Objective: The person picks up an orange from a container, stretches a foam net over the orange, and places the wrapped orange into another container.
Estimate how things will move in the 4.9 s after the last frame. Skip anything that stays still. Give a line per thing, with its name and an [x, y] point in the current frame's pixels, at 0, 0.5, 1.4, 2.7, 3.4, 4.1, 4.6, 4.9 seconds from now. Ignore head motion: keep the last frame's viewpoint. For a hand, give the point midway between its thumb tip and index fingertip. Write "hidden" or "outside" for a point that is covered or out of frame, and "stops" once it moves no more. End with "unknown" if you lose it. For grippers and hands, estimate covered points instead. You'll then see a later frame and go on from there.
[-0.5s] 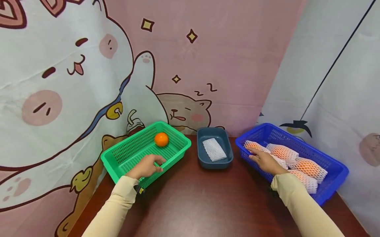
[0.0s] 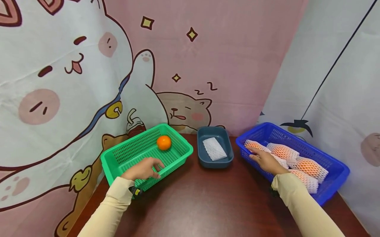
orange: [164, 143] [165, 141] [164, 147] [189, 147] [195, 167] [188, 156] [184, 151] [187, 153]
green plastic basket: [146, 156] [145, 159] [145, 159] [145, 159] [145, 159] [138, 155] [136, 153] [136, 153]
left hand: [167, 171] [169, 142] [170, 148] [197, 147] [203, 166] [195, 156] [191, 151] [193, 153]

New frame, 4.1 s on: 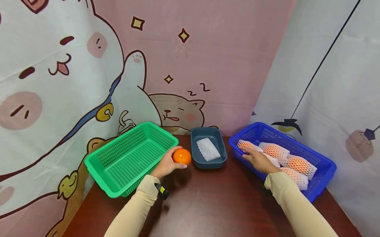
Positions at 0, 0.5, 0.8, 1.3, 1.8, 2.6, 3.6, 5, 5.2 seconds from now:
orange: [182, 157] [178, 153] [180, 155] [183, 164] stops
left hand: [189, 157] [185, 152] [187, 154] [189, 164] [189, 165] [174, 150] [161, 155] stops
right hand: [246, 151] [246, 151] [246, 151] [246, 152] [246, 151] [246, 151] [234, 141] [216, 159] [216, 158]

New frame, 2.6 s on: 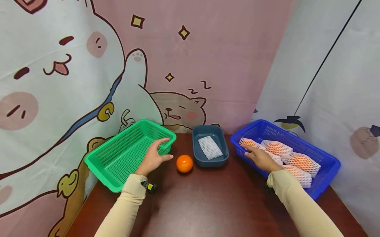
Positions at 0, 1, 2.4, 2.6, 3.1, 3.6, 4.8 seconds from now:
white foam net: [210, 147] [210, 147] [207, 144] [207, 143] [207, 136] [203, 135] [190, 150]
left hand: [175, 149] [163, 154] [162, 154] [163, 154] [163, 154] [169, 147] [191, 147]
right hand: [248, 149] [236, 139] [218, 157] [218, 156] [217, 143] [215, 141] [196, 154]

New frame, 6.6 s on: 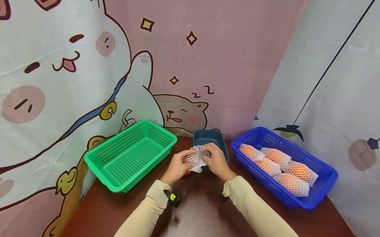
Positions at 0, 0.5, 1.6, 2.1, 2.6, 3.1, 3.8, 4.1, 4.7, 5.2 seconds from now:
orange: [187, 170] [187, 170] [187, 164] [185, 163] [187, 151] [198, 162] [194, 167] [192, 166] [193, 168] [189, 166]
white foam net: [198, 158] [197, 161] [203, 168] [204, 169] [202, 170] [203, 175] [204, 166] [198, 165] [198, 162] [198, 158]
left hand: [199, 159] [198, 157] [193, 163] [192, 162] [191, 149] [201, 160] [199, 164] [198, 166] [197, 165] [193, 162]
right hand: [205, 154] [201, 157] [206, 168] [207, 168] [205, 169] [204, 167] [211, 164] [206, 166] [207, 163] [202, 169]

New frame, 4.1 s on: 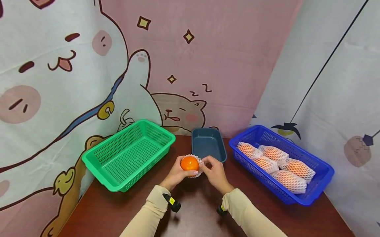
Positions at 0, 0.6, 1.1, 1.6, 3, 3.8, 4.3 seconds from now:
white foam net: [197, 163] [196, 160] [196, 157] [191, 158] [188, 156] [189, 157] [190, 163]
left hand: [196, 165] [195, 164] [191, 161] [195, 162] [190, 157] stops
right hand: [204, 165] [206, 161] [200, 167] [200, 160] [198, 167] stops

